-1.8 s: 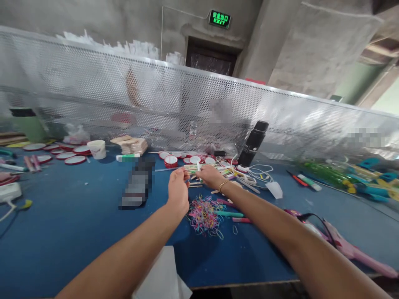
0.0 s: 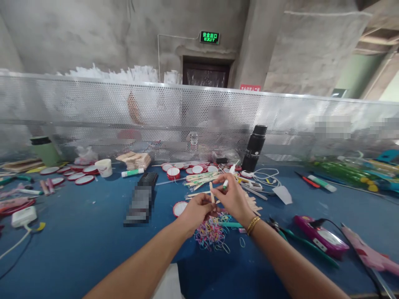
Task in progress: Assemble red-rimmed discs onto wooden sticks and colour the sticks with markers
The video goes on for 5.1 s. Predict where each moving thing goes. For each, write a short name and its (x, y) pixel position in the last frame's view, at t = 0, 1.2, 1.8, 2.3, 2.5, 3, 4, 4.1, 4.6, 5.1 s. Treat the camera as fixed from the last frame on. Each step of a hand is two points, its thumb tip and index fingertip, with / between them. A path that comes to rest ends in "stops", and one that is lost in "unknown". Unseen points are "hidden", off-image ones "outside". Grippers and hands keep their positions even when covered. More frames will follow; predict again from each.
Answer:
white marker with green end: (229, 177) (228, 185) (229, 183) (230, 182) (231, 181) (243, 171) (245, 203) (245, 205) (244, 205) (242, 204)
flat wooden craft stick: (212, 194) (216, 200) (219, 203) (219, 203) (219, 203) (218, 197) (223, 206) stops
left hand: (220, 206)/(213, 204) (226, 205)/(217, 206) (227, 195)/(219, 202) (226, 197)/(220, 202) (225, 197)/(221, 200) (225, 196)/(222, 197) (236, 204)/(228, 212) (237, 203)/(229, 213) (238, 206)/(228, 215) (238, 207)/(228, 214)
right hand: (214, 188)/(218, 182) (217, 187)/(220, 183) (217, 186)/(221, 180) (218, 185)/(222, 179) (218, 185)/(223, 179) (249, 168)/(236, 165) (235, 199)/(237, 200) (236, 199)/(237, 202) stops

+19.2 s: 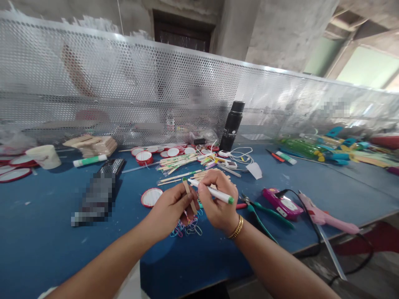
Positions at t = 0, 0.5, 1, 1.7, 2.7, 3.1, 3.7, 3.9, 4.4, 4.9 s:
white marker with green end: (211, 190) (210, 192) (209, 192) (211, 188) (208, 186) (207, 181) (207, 181) (215, 179) (210, 189) (208, 190)
right hand: (202, 185)/(203, 190) (200, 186)/(201, 191) (200, 186)/(201, 192) (203, 182)/(201, 184) (189, 184)/(195, 173) (188, 183)/(195, 172) (191, 180)/(196, 171) (210, 173)/(198, 168) (202, 183)/(202, 189) (201, 184)/(200, 189)

